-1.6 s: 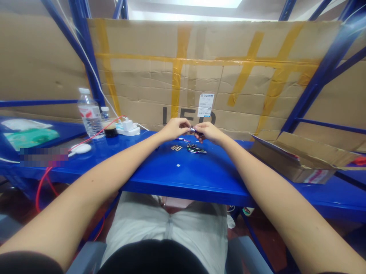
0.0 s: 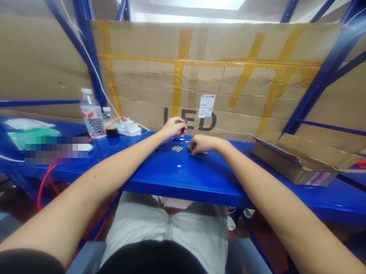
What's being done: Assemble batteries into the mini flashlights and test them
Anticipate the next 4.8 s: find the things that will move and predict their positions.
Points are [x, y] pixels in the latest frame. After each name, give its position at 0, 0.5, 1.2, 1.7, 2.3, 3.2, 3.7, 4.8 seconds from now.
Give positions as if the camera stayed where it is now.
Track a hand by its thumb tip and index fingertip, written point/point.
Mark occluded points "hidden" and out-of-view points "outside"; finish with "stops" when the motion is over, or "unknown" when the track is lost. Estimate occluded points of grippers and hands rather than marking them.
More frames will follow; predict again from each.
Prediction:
purple mini flashlight: [184, 127] [183, 127] [183, 126] [189, 126] [189, 128] [188, 127] [190, 126] [191, 126]
small flashlight end cap: hidden [190, 149] [195, 135] [194, 126] [194, 129] [194, 128] hidden hidden
left hand: [185, 126]/[185, 123] [186, 126]/[185, 124] [186, 124]/[185, 122] [189, 127]/[190, 126] [191, 131]/[197, 128] [191, 128]/[195, 127] stops
right hand: [195, 155]/[192, 153] [195, 152]/[192, 153] [192, 134]/[195, 133] [194, 133]/[191, 126] [194, 136]/[195, 130] [194, 133]/[194, 131] unknown

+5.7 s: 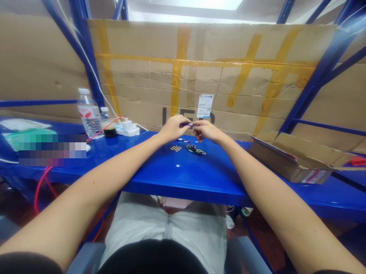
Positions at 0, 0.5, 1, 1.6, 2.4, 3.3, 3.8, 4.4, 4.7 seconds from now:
left hand: [190, 126]/[192, 124] [189, 128]/[191, 126] [192, 129]/[195, 125] [168, 103]/[188, 112] stops

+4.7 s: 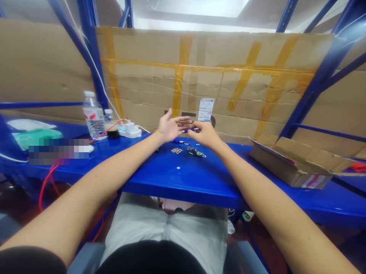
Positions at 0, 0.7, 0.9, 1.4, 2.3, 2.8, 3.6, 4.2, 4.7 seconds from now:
purple mini flashlight: [190, 130] [190, 129] [190, 129] [189, 129] [184, 139] stops
left hand: [171, 107]/[190, 116] [171, 106]/[191, 116] [172, 106]/[191, 117] [173, 106]/[191, 117] [179, 141]/[179, 140] [176, 138]/[175, 138] [139, 203]/[126, 214] unknown
right hand: [190, 131]/[188, 132] [189, 129]/[189, 132] [189, 129]/[189, 133] [189, 130]/[188, 133] [189, 143]/[187, 141] [193, 137]/[191, 141] unknown

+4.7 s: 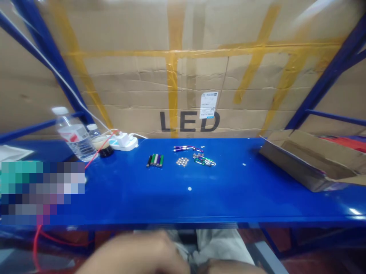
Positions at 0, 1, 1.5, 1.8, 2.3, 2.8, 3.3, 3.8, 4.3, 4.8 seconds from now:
left hand: outside [182, 148]/[183, 149] [182, 148]/[183, 149] [182, 148]/[184, 149] [182, 148]/[184, 149] [181, 149]/[184, 149] [181, 148]/[185, 147] stops
right hand: outside [196, 147]/[193, 147] [194, 146]/[189, 147] [193, 146]/[187, 147] [196, 146]/[192, 146] [190, 147]/[186, 148] [188, 148]/[186, 149] [188, 145]/[184, 145] stops

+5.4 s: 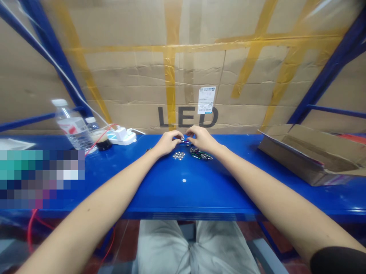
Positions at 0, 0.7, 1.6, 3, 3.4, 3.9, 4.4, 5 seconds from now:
small flashlight end cap: hidden hidden hidden [193, 143] [193, 142] [189, 135] [189, 137] [190, 138]
left hand: [180, 141]/[184, 139] [184, 142]/[189, 142] [180, 144]/[183, 144] [180, 132]/[182, 129] [183, 133]/[183, 131] [185, 138]/[186, 136] [184, 134]/[183, 143] [188, 138]/[188, 140]
right hand: [189, 138]/[185, 136] [192, 135]/[191, 133] [192, 141]/[186, 140] [193, 144]/[194, 145] [195, 143]/[193, 145] [191, 137]/[190, 136] [189, 137]/[190, 137] [188, 140]/[192, 139]

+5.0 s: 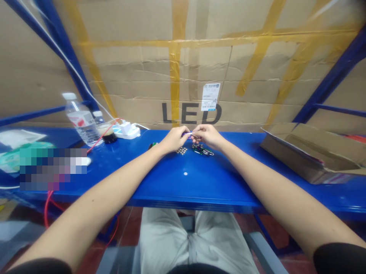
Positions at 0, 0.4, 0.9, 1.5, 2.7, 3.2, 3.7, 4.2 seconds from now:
left hand: [190, 133]/[191, 136] [189, 134]/[191, 134] [191, 134]/[192, 137] [189, 132]/[191, 132] [188, 123]/[186, 128] [171, 109]/[188, 120] stops
right hand: [191, 135]/[194, 134] [191, 133]/[195, 134] [193, 134]/[198, 131] [192, 130]/[194, 130] [188, 133]/[189, 136] [188, 132]/[194, 138] [190, 131]/[190, 136] [189, 132]/[185, 134]

